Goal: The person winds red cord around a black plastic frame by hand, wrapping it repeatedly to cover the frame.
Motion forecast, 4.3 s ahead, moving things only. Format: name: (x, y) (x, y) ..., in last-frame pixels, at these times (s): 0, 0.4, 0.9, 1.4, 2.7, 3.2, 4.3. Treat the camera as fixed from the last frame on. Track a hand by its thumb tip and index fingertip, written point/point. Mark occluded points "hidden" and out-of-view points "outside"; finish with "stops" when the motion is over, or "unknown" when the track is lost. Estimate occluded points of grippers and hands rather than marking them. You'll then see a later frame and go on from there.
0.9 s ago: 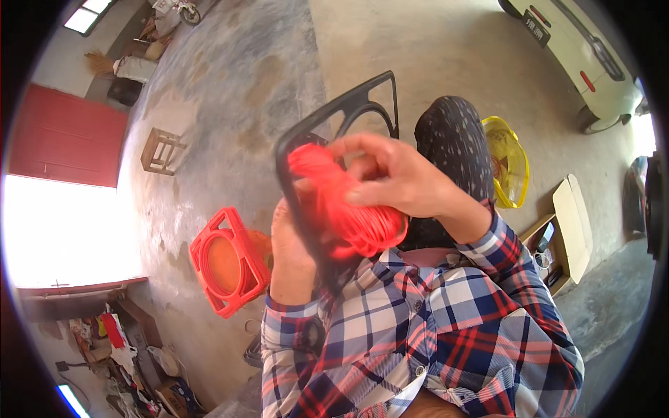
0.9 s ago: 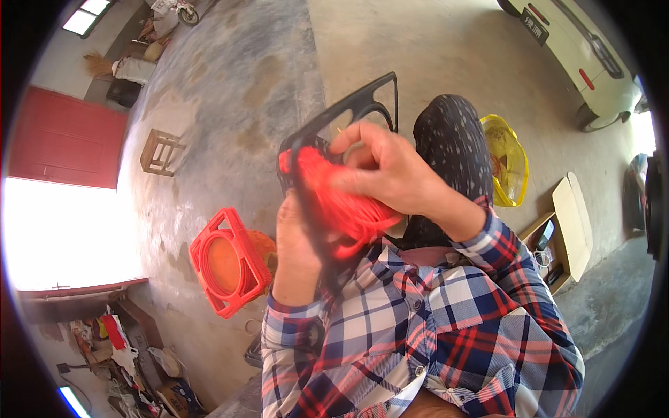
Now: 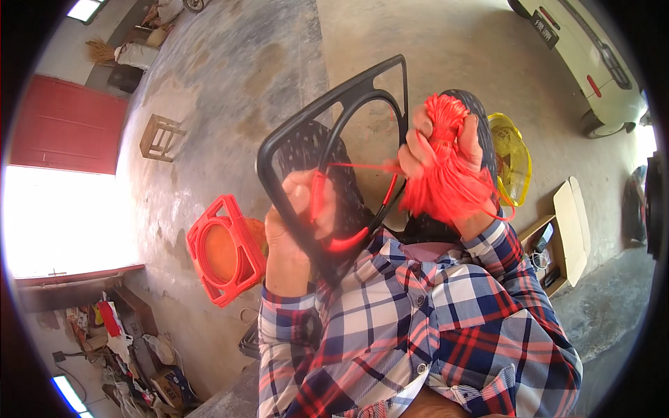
black plastic frame: (340, 167) (324, 169) (341, 159) (368, 174) (322, 189) (329, 184) (316, 170)
red cord bundle: (445, 162) (423, 177) (343, 191) (372, 206) (332, 172) (351, 168) (363, 192)
left hand: (291, 188)/(318, 177) (294, 193)/(289, 166) (302, 175)/(314, 167) (304, 186)/(338, 170) (294, 165)/(315, 159) (293, 186)/(323, 174) (277, 186)/(298, 171)
right hand: (469, 123)/(421, 124) (447, 114)/(405, 133) (347, 182)/(332, 143) (364, 153)/(340, 160) (323, 161)/(319, 127) (356, 128)/(329, 128) (372, 182)/(347, 150)

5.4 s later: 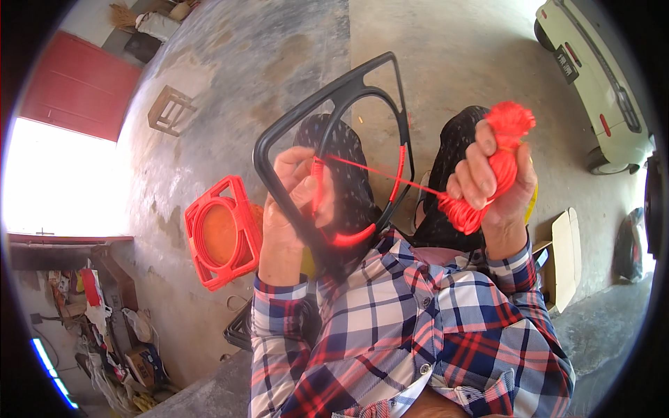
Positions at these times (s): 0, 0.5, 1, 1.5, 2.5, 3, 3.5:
black plastic frame: (340, 162) (361, 152) (386, 161) (343, 161) (367, 151) (393, 165) (350, 156)
red cord bundle: (494, 167) (363, 190) (382, 183) (493, 171) (378, 187) (394, 179) (462, 158)
left hand: (304, 178)/(307, 152) (319, 171)/(346, 154) (310, 169)/(358, 162) (312, 173)/(317, 139) (312, 170)/(345, 159) (343, 184)/(354, 165) (321, 180)/(319, 152)
right hand: (527, 138)/(490, 147) (371, 180)/(360, 152) (395, 140)/(376, 137) (530, 151)/(489, 144) (378, 177)/(364, 144) (420, 136)/(388, 130) (508, 130)/(466, 131)

